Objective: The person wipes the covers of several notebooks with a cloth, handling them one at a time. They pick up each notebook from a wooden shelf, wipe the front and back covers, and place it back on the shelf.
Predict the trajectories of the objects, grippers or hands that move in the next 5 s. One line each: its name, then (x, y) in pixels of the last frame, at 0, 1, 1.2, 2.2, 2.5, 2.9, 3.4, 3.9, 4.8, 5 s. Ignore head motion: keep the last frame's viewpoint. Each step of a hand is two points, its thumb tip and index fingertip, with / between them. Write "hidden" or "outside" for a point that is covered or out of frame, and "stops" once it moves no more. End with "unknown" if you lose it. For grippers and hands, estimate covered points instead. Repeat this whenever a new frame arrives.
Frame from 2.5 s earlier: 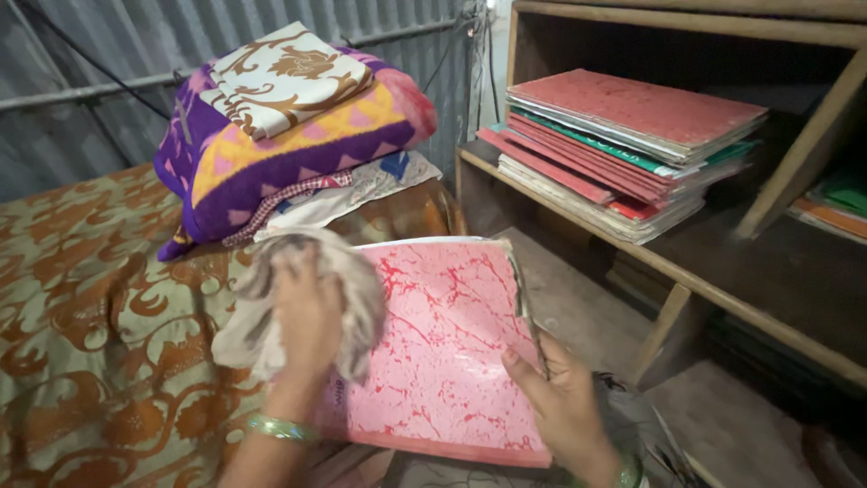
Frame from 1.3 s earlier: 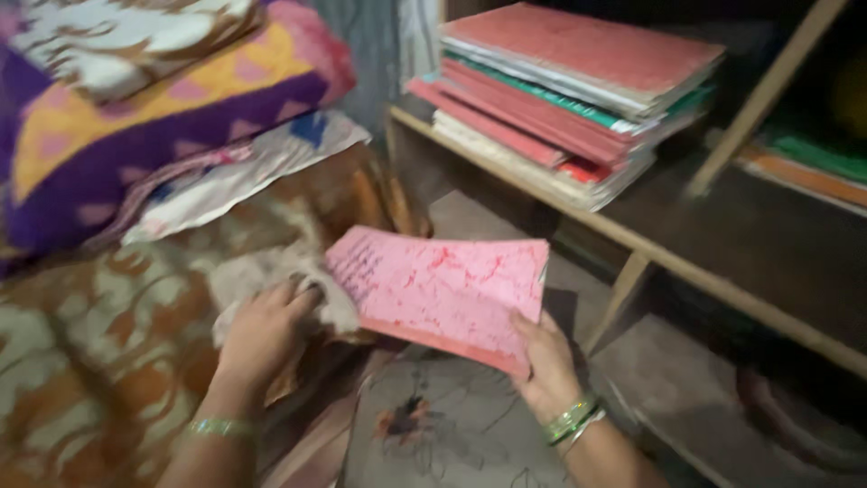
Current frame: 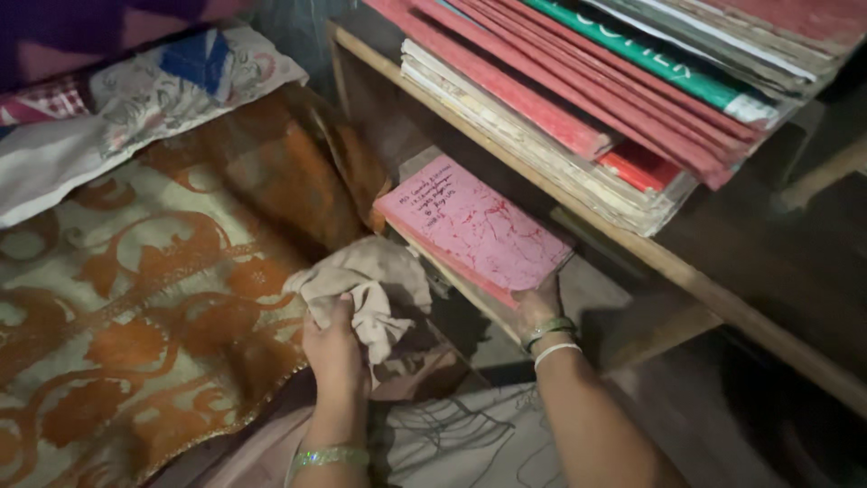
beige cloth: (363, 296) (394, 298) (386, 307) (642, 57) (627, 58) (583, 89) (511, 146) (331, 405) outside outside
pink marbled notebook: (471, 228) (459, 221) (463, 221) (498, 279) stops
coral red marbled notebook: (765, 16) (765, 16) (765, 16) (765, 16) outside outside outside hidden outside outside
left hand: (345, 297)/(334, 283) (372, 299)/(370, 290) (366, 304)/(366, 298) (662, 126)/(700, 48) (644, 132)/(677, 54) (596, 101)/(593, 24) (524, 112)/(483, 52) (223, 347)/(3, 157) outside outside
right hand: (511, 296)/(542, 258) (485, 296)/(515, 261) (485, 293)/(512, 258) (840, 59)/(827, 63) (804, 47)/(802, 65) (795, 102)/(778, 115) (720, 72)/(665, 54) outside outside outside

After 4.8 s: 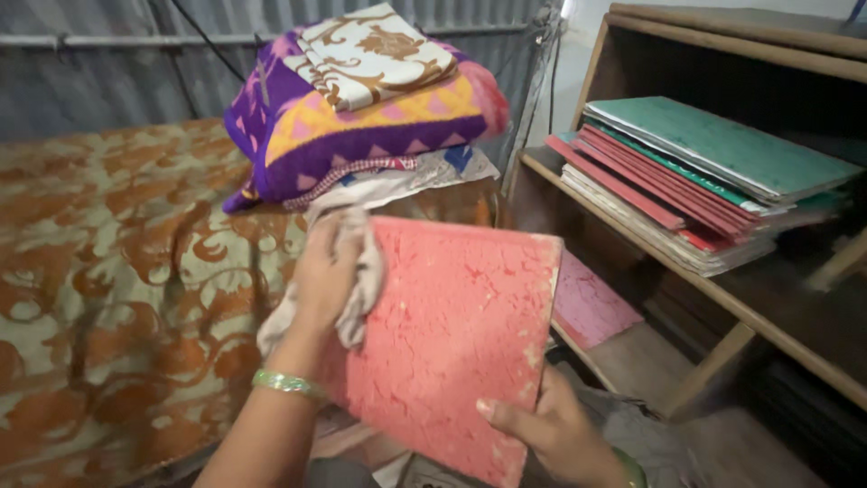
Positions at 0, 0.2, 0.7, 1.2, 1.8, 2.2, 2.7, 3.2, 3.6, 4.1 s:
beige cloth: (339, 278) (445, 276) (473, 300) (397, 275) (319, 239) (555, 302) (417, 261) (465, 298) (510, 320) (467, 314)
coral red marbled notebook: (440, 339) (465, 317) (554, 295) (562, 305) (470, 311) (450, 305) (473, 322) (471, 313) (525, 288) (532, 286)
left hand: (352, 236)/(348, 213) (505, 287)/(491, 243) (503, 351)/(531, 330) (394, 273)/(395, 249) (320, 181)/(302, 161) (574, 344)/(552, 256) (412, 252)/(385, 206) (542, 352)/(536, 293) (512, 375)/(542, 356) (527, 373)/(545, 338)
right hand: (491, 410)/(478, 368) (525, 381)/(524, 334) (630, 359)/(627, 318) (675, 331)/(637, 308) (587, 359)/(576, 332) (558, 357)/(556, 329) (566, 362)/(565, 327) (583, 349)/(584, 325) (658, 334)/(631, 315) (652, 331)/(627, 310)

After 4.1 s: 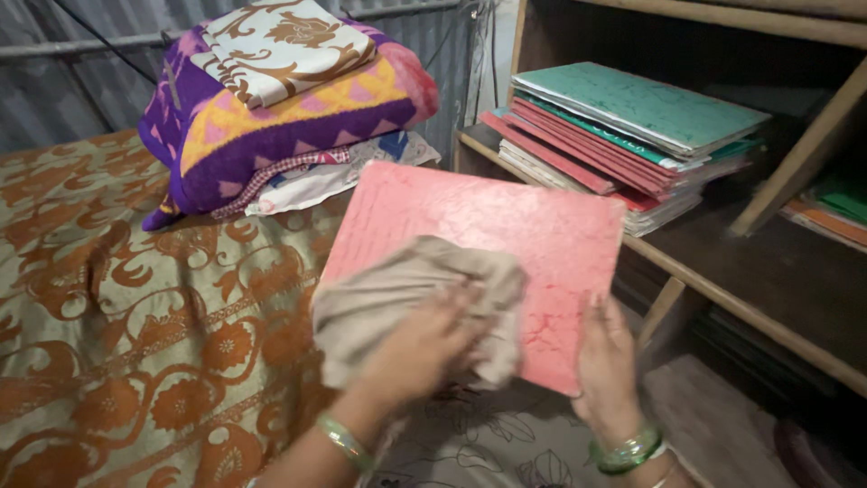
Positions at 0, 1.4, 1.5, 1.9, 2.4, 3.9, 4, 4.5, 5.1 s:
beige cloth: (413, 305) (324, 318) (365, 308) (442, 285) (452, 317) (461, 307) (462, 307) (460, 300) (476, 247)
coral red marbled notebook: (474, 268) (483, 324) (524, 304) (565, 253) (536, 231) (529, 244) (530, 244) (548, 255) (548, 255)
left hand: (479, 356)/(492, 319) (303, 279)/(294, 271) (349, 269)/(343, 264) (403, 252)/(408, 243) (418, 289)/(429, 280) (436, 278)/(445, 275) (436, 277)/(446, 274) (429, 272)/(445, 263) (432, 197)/(451, 209)
right hand: (594, 298)/(571, 280) (560, 327)/(551, 314) (586, 324)/(580, 309) (610, 284)/(612, 275) (570, 272)/(573, 262) (553, 308)/(572, 298) (554, 309)/(572, 299) (540, 297)/(556, 276) (585, 213)/(589, 186)

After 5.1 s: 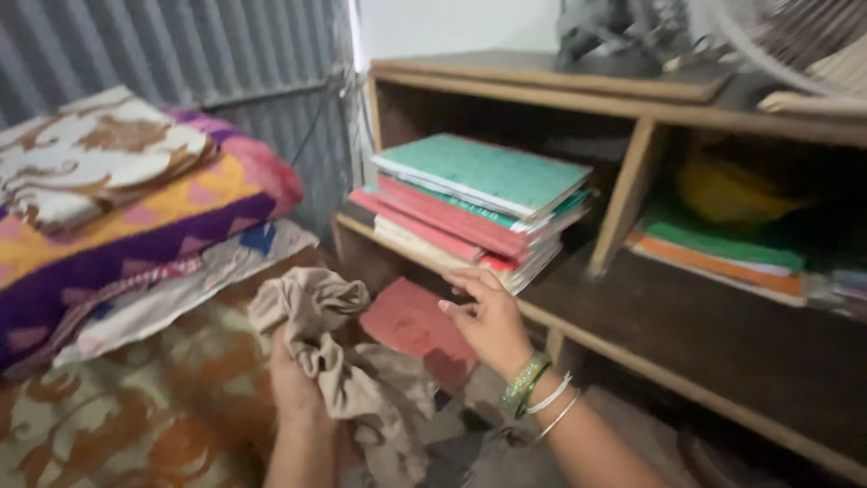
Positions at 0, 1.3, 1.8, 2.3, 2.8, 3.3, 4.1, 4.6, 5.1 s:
beige cloth: (345, 359) (416, 275) (402, 290) (378, 326) (252, 363) (352, 438) (222, 432) (250, 434) (64, 484)
green marbled notebook with red spine: (482, 172) (484, 171) (487, 171) (476, 215) (496, 214) (199, 453) (309, 401) (380, 358) (358, 397)
left hand: (286, 316)/(310, 325) (396, 215)/(398, 209) (381, 232)/(382, 224) (348, 269)/(355, 261) (230, 309)/(240, 291) (391, 487)/(363, 395) (318, 423)/(261, 354) (256, 466)/(258, 450) (85, 444)/(47, 390)
right hand: (446, 303)/(444, 275) (525, 202)/(538, 218) (519, 213)/(524, 214) (550, 235)/(550, 227) (526, 267)/(523, 246) outside/(356, 441) (385, 457)/(381, 419) (479, 423)/(474, 383) (496, 370)/(444, 370)

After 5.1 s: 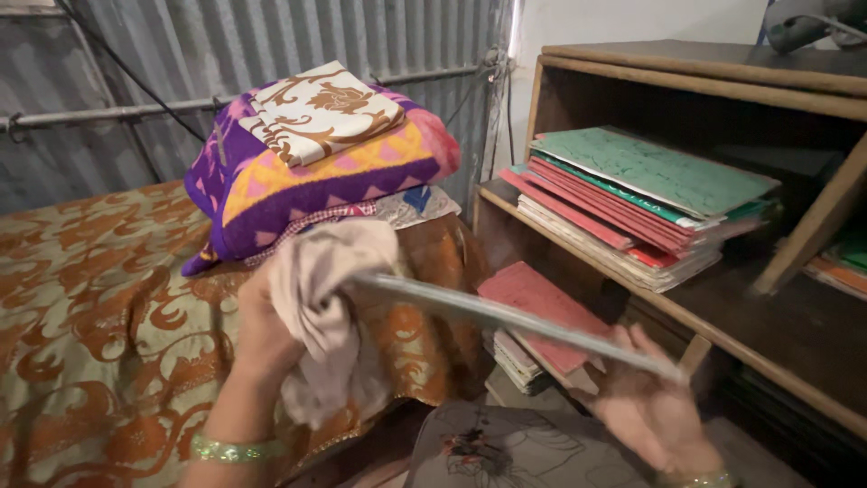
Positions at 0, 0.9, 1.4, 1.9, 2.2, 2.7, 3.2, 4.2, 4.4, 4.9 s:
beige cloth: (325, 312) (505, 348) (332, 276) (463, 340) (331, 295) (498, 387) (392, 316) (457, 344) (463, 350) (470, 337)
green marbled notebook with red spine: (515, 319) (418, 328) (441, 343) (448, 342) (442, 347) (479, 304) (504, 294) (554, 322) (574, 314) (549, 298)
left hand: (339, 290)/(323, 248) (563, 397)/(540, 298) (370, 269)/(350, 229) (524, 355)/(518, 297) (342, 272)/(322, 252) (587, 437)/(579, 371) (394, 339)/(425, 303) (436, 323)/(444, 324) (450, 338)/(453, 333) (445, 325)/(459, 317)
right hand: (642, 331)/(583, 325) (522, 381)/(540, 335) (532, 383)/(533, 344) (549, 381)/(552, 345) (538, 383)/(536, 354) (597, 367)/(586, 339) (642, 330)/(617, 307) (626, 345)/(619, 337) (624, 333)/(624, 325) (577, 319)/(577, 310)

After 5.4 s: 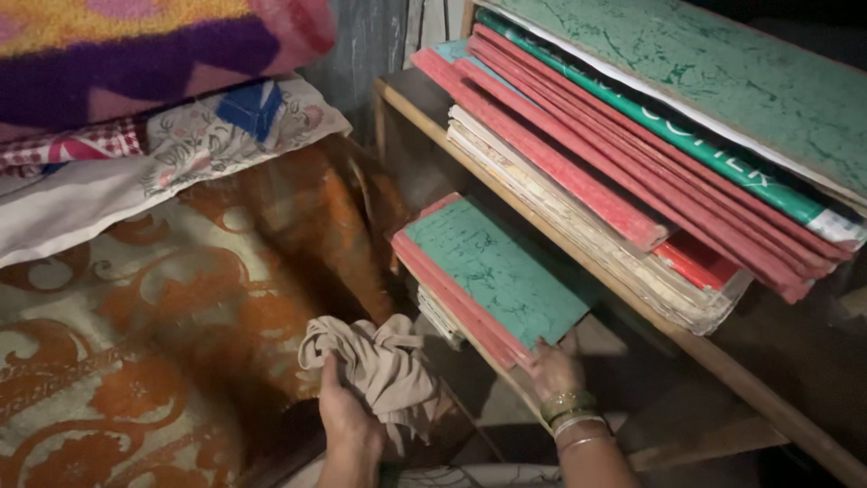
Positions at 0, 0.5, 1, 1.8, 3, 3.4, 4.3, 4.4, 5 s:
beige cloth: (379, 369) (390, 371) (380, 364) (418, 390) (657, 311) (615, 352) (310, 199) (204, 284) outside
green marbled notebook with red spine: (494, 275) (486, 271) (476, 271) (644, 424) (644, 424) (644, 424) hidden hidden hidden
green marbled notebook with red spine: (718, 75) (718, 75) (718, 75) (718, 75) (771, 98) (747, 159) (613, 461) outside (464, 387)
left hand: (332, 353)/(361, 332) (343, 349)/(372, 331) (329, 348)/(360, 326) (405, 364)/(376, 322) (659, 285)/(635, 236) (625, 322)/(583, 253) (317, 237)/(313, 213) (243, 279)/(225, 270) unknown
right hand: (535, 340)/(552, 310) (510, 343)/(528, 311) (510, 342)/(530, 317) (503, 419)/(455, 348) outside outside/(862, 234) outside unknown

